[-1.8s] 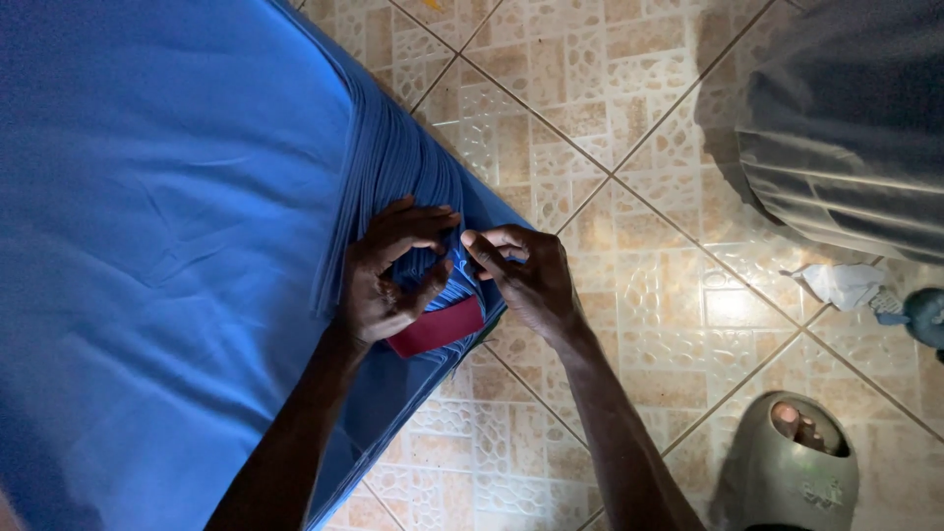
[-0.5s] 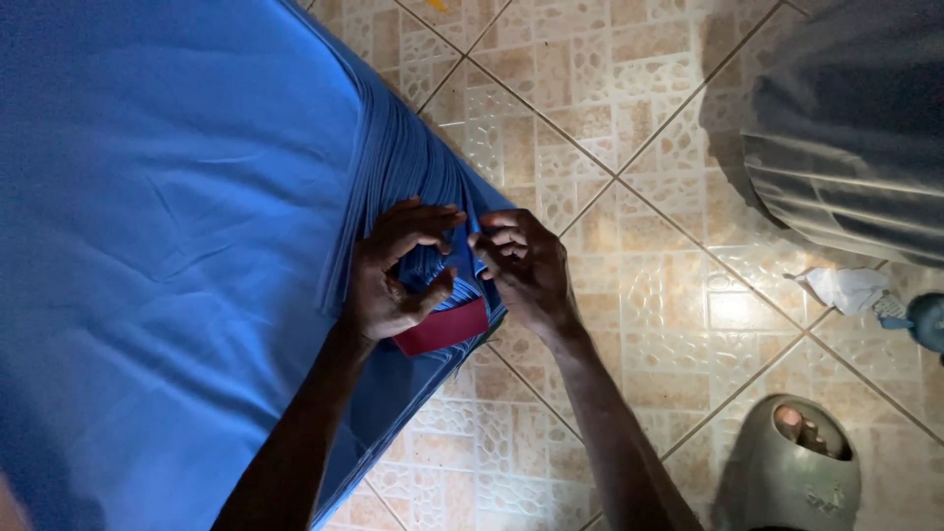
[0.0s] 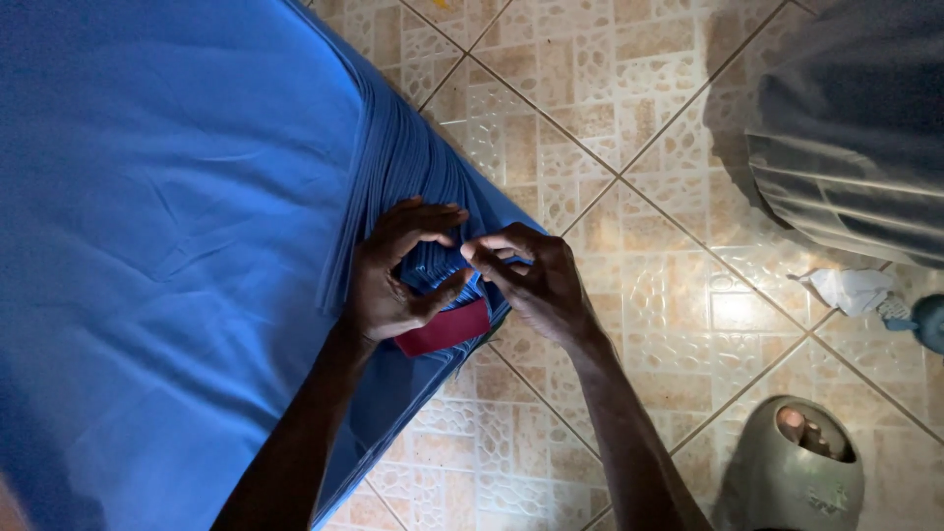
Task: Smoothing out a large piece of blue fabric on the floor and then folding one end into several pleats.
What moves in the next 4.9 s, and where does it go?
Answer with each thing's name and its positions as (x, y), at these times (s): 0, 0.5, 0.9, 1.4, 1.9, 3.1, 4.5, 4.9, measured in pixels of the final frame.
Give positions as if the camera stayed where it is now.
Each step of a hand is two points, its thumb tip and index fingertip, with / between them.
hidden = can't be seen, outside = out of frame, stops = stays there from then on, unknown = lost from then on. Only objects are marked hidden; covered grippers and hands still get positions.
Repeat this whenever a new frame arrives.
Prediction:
right hand: (472, 255)/(469, 245) (527, 245)/(526, 224) (483, 250)/(481, 238) (485, 251)/(483, 216) (447, 256)/(468, 246) (449, 246)/(463, 236) (521, 244)/(522, 216) (466, 256)/(456, 239)

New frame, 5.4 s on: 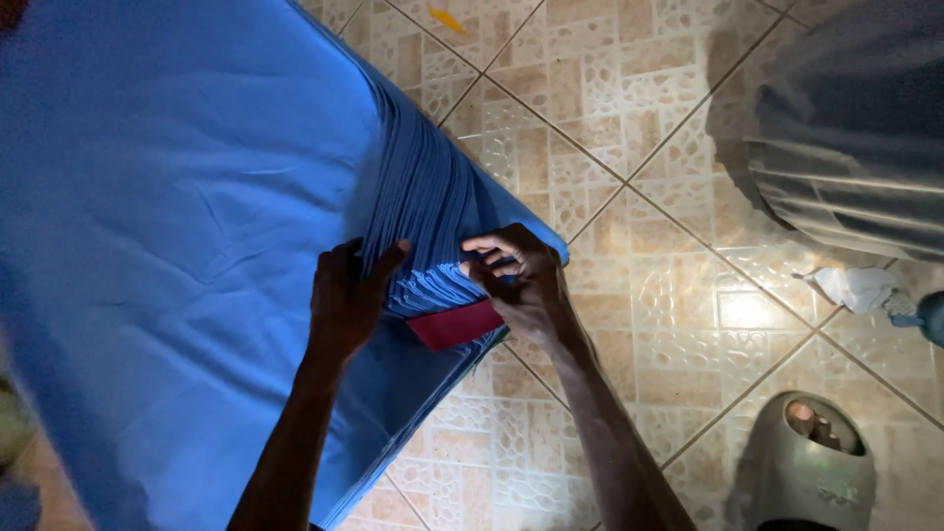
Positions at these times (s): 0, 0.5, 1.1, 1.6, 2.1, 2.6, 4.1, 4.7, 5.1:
stack of blue fabric layers: (226, 248) (230, 266) (226, 277) (232, 285) (226, 292) (228, 295) stops
left hand: (406, 249)/(371, 253) (443, 251)/(384, 231) (441, 255)/(373, 224) (443, 253)/(380, 222) (439, 249)/(380, 221) (441, 249)/(381, 225) stops
right hand: (463, 264)/(462, 243) (461, 262)/(459, 243) (463, 259)/(478, 221) (503, 252)/(497, 236) (447, 258)/(472, 233) (552, 245)/(549, 231) (438, 268)/(458, 235) (480, 260)/(478, 239) (446, 268)/(459, 242)

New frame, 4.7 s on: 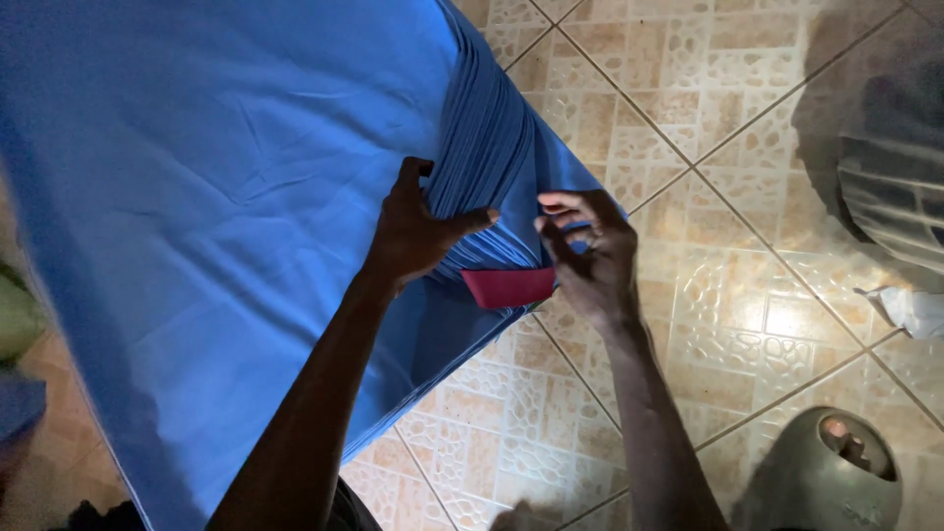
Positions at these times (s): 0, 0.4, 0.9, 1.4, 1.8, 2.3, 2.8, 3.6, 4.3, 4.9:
stack of blue fabric layers: (274, 223) (272, 219) (278, 212) (275, 212) (273, 212) (278, 211) (277, 210) (268, 209) (242, 193) (247, 198)
left hand: (502, 207)/(447, 168) (500, 206)/(443, 168) (500, 208)/(441, 166) (497, 204)/(445, 164) (499, 200)/(448, 165) (505, 204)/(453, 168) (499, 212)/(453, 170) (496, 216)/(458, 170) (500, 220)/(444, 181) (502, 218)/(456, 207)
right hand: (541, 220)/(544, 197) (507, 222)/(523, 197) (555, 216)/(589, 183) (501, 220)/(530, 185) (528, 206)/(534, 168) (507, 220)/(517, 199) (562, 217)/(559, 203) (494, 226)/(521, 197) (498, 231)/(527, 196) (504, 229)/(530, 194)

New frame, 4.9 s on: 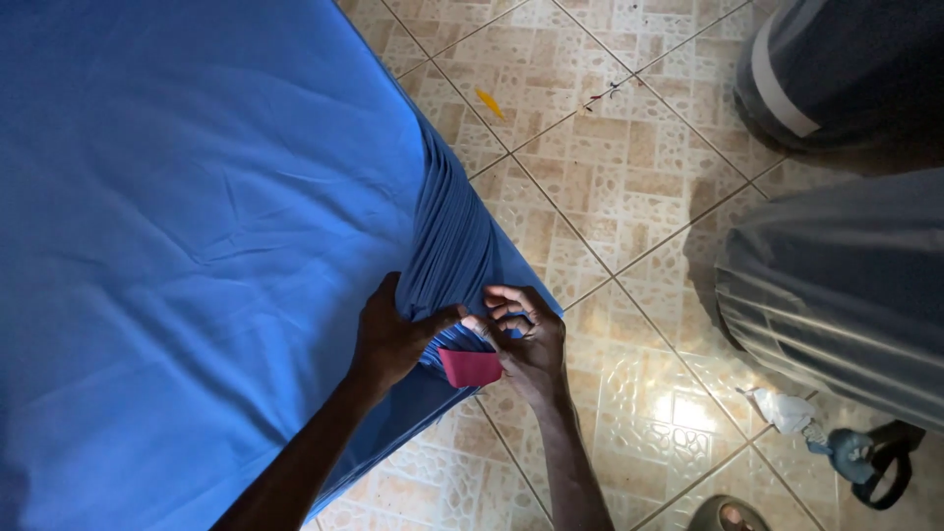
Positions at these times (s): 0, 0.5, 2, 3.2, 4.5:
stack of blue fabric layers: (230, 265) (220, 269) (216, 275) stops
left hand: (463, 307)/(423, 293) (454, 303)/(425, 289) (455, 306)/(428, 287) (445, 297)/(432, 286) (454, 301)/(432, 288)
right hand: (463, 316)/(487, 288) (486, 297)/(484, 285) (492, 309)/(494, 276) (511, 300)/(518, 281) (530, 304)/(529, 301)

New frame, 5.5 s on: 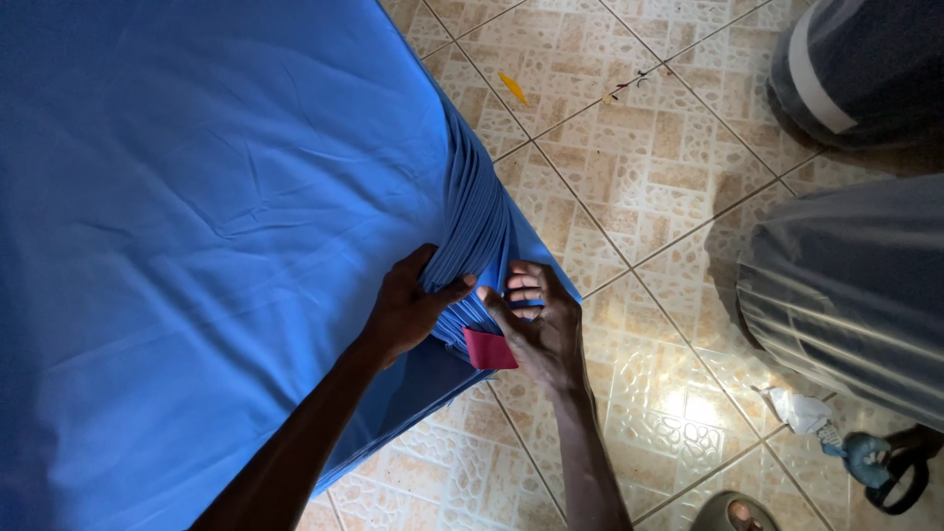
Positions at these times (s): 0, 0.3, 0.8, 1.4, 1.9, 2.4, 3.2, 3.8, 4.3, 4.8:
left hand: (473, 276)/(459, 274) (472, 277)/(460, 273) (478, 297)/(466, 269) (471, 292)/(463, 272) (465, 286)/(464, 269) (469, 295)/(466, 269) (487, 301)/(487, 268) (476, 299)/(471, 242) (473, 293)/(497, 249) (482, 280)/(500, 254)
right hand: (484, 289)/(514, 267) (559, 294)/(573, 273) (481, 304)/(501, 270) (524, 300)/(528, 275) (494, 304)/(523, 254) (537, 294)/(555, 274) (493, 298)/(499, 273) (539, 297)/(566, 259) (500, 297)/(500, 278) (529, 299)/(520, 274)

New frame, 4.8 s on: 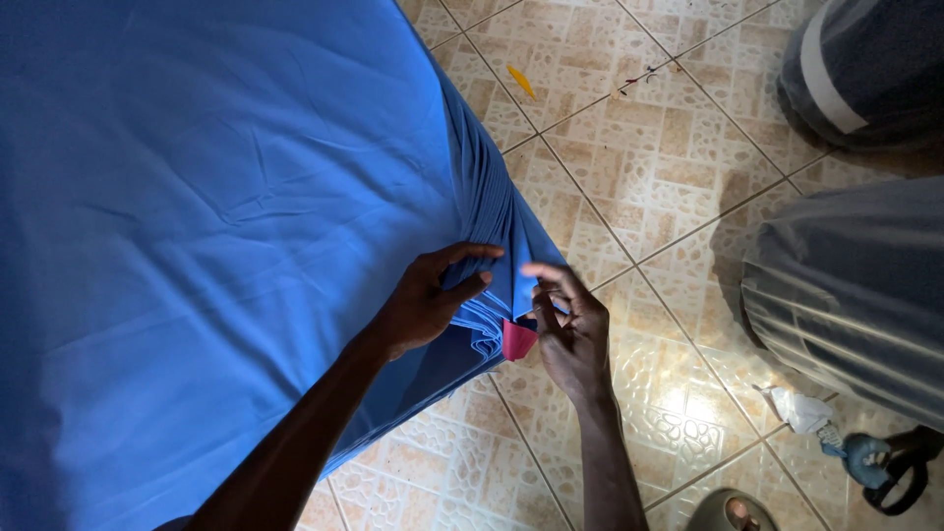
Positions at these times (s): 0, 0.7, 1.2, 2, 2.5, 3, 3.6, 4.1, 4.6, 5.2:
left hand: (490, 270)/(508, 244) (495, 273)/(495, 249) (490, 277)/(501, 247) (492, 293)/(509, 225) (491, 295)/(513, 225) (490, 276)/(502, 230) (482, 280)/(500, 237) (486, 276)/(499, 231) (480, 279)/(465, 228) (500, 280)/(478, 239)
right hand: (536, 290)/(527, 265) (506, 291)/(510, 286) (537, 285)/(536, 266) (492, 313)/(528, 255) (555, 284)/(568, 255) (510, 287)/(509, 262) (543, 291)/(549, 251) (510, 292)/(527, 273) (577, 286)/(589, 270) (507, 289)/(512, 264)

